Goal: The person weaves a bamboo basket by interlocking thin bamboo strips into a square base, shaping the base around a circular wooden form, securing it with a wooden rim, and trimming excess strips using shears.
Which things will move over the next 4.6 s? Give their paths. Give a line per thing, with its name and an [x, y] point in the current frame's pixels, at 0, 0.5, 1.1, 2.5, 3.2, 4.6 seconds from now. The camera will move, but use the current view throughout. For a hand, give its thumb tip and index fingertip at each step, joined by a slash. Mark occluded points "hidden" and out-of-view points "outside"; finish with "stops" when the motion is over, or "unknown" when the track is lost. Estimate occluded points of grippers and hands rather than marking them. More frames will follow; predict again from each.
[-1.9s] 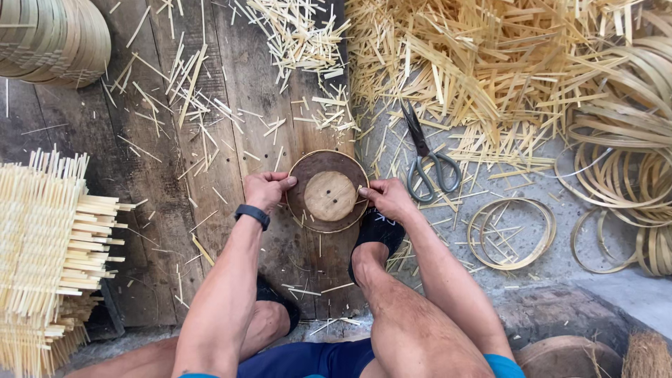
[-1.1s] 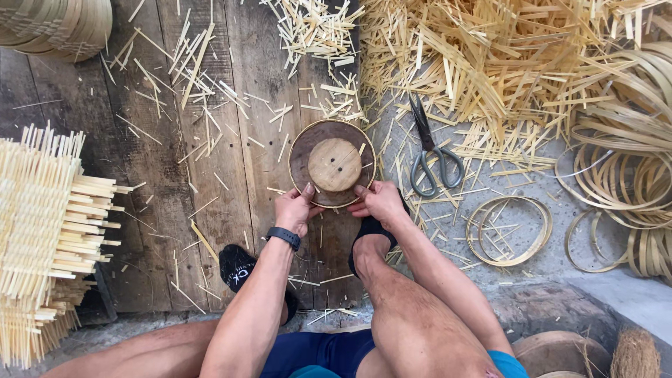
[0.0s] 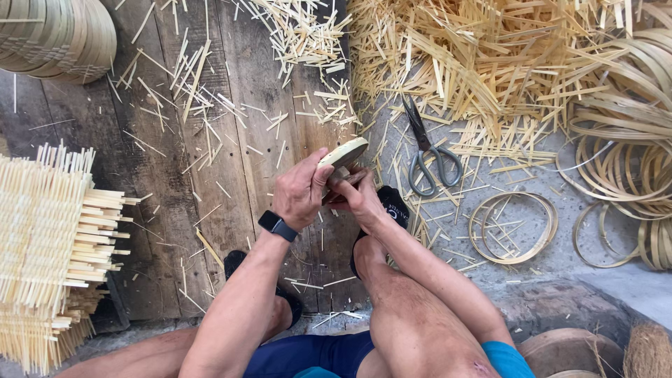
round wooden form with knob: [344, 173] [355, 189] [344, 190] [296, 177] stops
round woven bamboo basket: [342, 153] [259, 155] [248, 136] hidden hidden hidden
square woven bamboo mat: [42, 231] [42, 231] [42, 231] [42, 231] [42, 231] outside
left hand: [330, 167]/[326, 149] [202, 127]/[220, 154] [236, 172]/[244, 171] [349, 199]/[348, 174] [339, 201]/[345, 179] [106, 239]/[102, 223]
right hand: [335, 178]/[351, 170] [378, 200]/[364, 189] [374, 199]/[366, 196] [423, 226]/[395, 150] [413, 239]/[390, 157] [359, 178]/[357, 181]

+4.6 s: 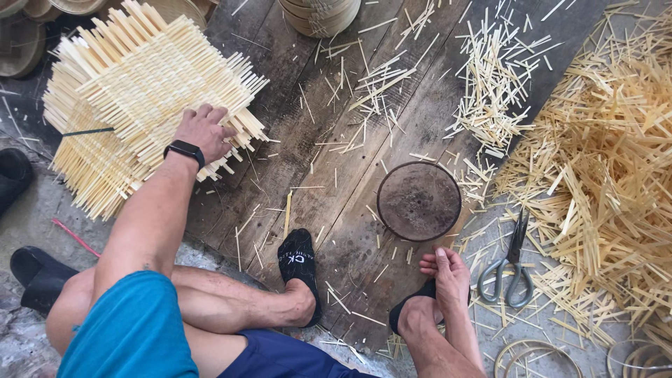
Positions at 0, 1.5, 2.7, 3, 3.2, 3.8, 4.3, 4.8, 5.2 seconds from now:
square woven bamboo mat: [168, 92] [427, 206] [442, 190] [438, 201] stops
bamboo rim hoop: [538, 362] [538, 362] outside outside outside outside outside outside outside
left hand: [228, 147]/[233, 134] [383, 196]/[372, 175] [407, 238]/[437, 208] [426, 233]/[447, 194] [452, 235]/[467, 200] [581, 330]/[590, 326] [543, 249]/[489, 302] [487, 209]/[465, 266] [487, 211]/[468, 265]
right hand: [440, 250]/[433, 250] [448, 235]/[451, 231] outside outside outside outside [513, 333]/[515, 317] [485, 283]/[483, 265] [481, 284]/[483, 270]

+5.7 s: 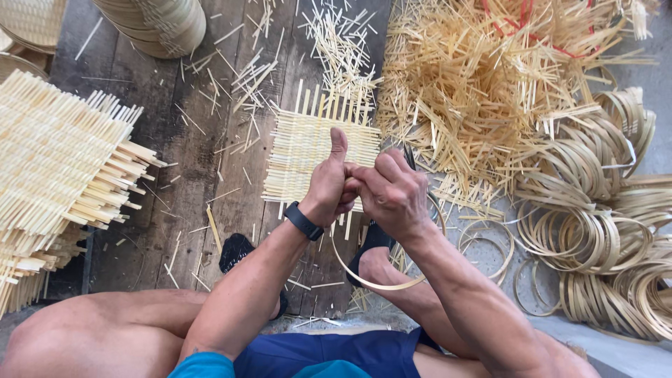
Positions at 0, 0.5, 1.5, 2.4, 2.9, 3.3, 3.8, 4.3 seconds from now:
square woven bamboo mat: [315, 160] [315, 160] [315, 160] [315, 160] [315, 160] [315, 160] [315, 160] [329, 148]
bamboo rim hoop: [386, 231] [360, 183] [336, 176] [324, 169] [322, 170] [321, 171] [319, 174] [325, 162]
left hand: [331, 131]/[351, 182] [301, 125]/[330, 135] [303, 125]/[303, 142] [286, 163]/[283, 162] [285, 166]/[282, 160] [283, 167]/[281, 164] [282, 171]/[278, 167] [318, 133]/[316, 132]
right hand: [358, 179]/[355, 171] [411, 141]/[398, 135] [383, 155]/[377, 169] [360, 172]/[364, 167] [359, 169]/[363, 167] [357, 170]/[361, 166] [348, 170]/[360, 173] [302, 202]/[302, 165]

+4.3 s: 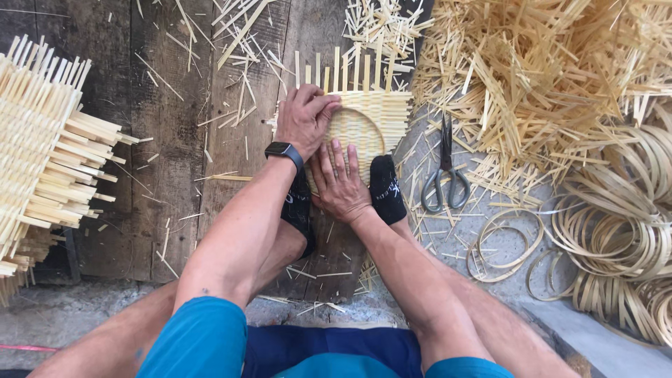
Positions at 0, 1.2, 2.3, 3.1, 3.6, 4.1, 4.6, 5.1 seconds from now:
round wooden form with knob: hidden hidden hidden hidden [348, 178] [363, 157] [356, 160] [347, 163]
square woven bamboo mat: [352, 131] [340, 161] [336, 168] [378, 131] [351, 173] [366, 154] [359, 157] [349, 161]
bamboo rim hoop: [344, 147] [340, 164] [337, 170] [381, 144] hidden hidden hidden hidden
metal shears: [445, 170] [445, 170] [445, 170] [445, 170] [435, 176] [436, 193] [517, 202] [386, 181]
left hand: [338, 107]/[334, 102] [337, 109]/[330, 115] [294, 142]/[290, 144] [380, 133]/[371, 101] [320, 195]/[320, 189] [376, 190]/[373, 141] [364, 191]/[359, 144] [344, 193]/[363, 152]
right hand: [312, 194]/[313, 151] [353, 116]/[352, 121] [298, 129]/[316, 123] [568, 189]/[574, 187] [428, 207]/[448, 191] [417, 216]/[427, 219] [479, 217]/[464, 214] [373, 194]/[380, 209]

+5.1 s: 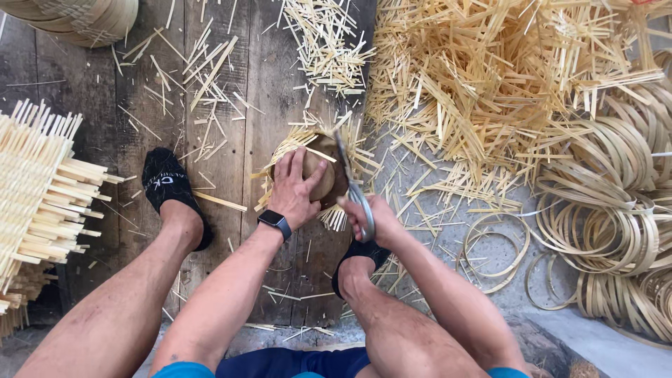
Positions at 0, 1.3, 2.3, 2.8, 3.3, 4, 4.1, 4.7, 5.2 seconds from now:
round wooden form with knob: [313, 175] [342, 174] [341, 171] [337, 172] [335, 175] stops
square woven bamboo mat: [315, 173] [340, 174] [342, 168] [337, 170] [335, 173] stops
metal shears: [353, 189] [400, 179] [399, 180] [401, 184] [398, 181] [390, 172] [386, 169] [395, 181] [395, 170]
left hand: [316, 204]/[327, 164] [343, 200]/[352, 168] [357, 195]/[331, 144] [342, 199]/[349, 157] [341, 204]/[352, 171] [352, 196]/[332, 153] [345, 199]/[333, 152] [347, 194]/[332, 150] [343, 206]/[351, 164]
right hand: [340, 202]/[351, 216] [409, 186]/[417, 182] [404, 186]/[419, 174] [405, 182]/[418, 173] [403, 185]/[413, 169] [399, 168]/[403, 160] [398, 173]/[404, 169] [406, 176]/[407, 172] [407, 176]/[408, 168]

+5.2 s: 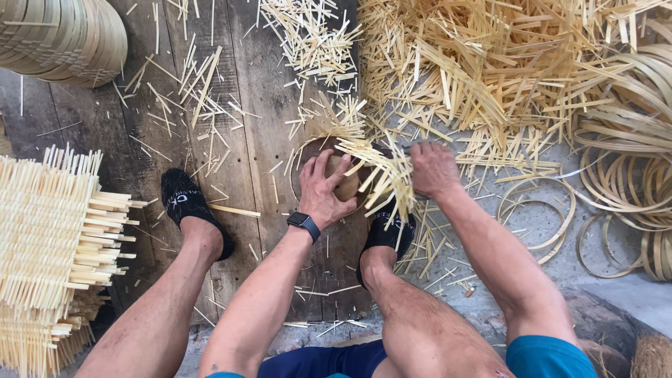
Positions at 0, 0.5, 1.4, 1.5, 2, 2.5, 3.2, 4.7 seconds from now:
bamboo rim hoop: hidden hidden [321, 172] [322, 170] [326, 173] [339, 182] [342, 182] [327, 184]
metal shears: [404, 158] [397, 147] [460, 128] [470, 152] [469, 122] [423, 137] stops
left hand: [351, 204]/[352, 160] [356, 204]/[354, 160] [351, 187]/[323, 147] [347, 181]/[308, 143] [320, 158]/[295, 136] [343, 148]/[337, 139] [310, 157]/[304, 153] [321, 213]/[324, 210]
right hand: [420, 161]/[420, 152] [412, 167]/[417, 150] [443, 146]/[462, 156] [459, 170]/[470, 183] [460, 143]/[480, 143] [366, 163]/[372, 156] [372, 183]/[371, 188] [356, 201]/[354, 202]

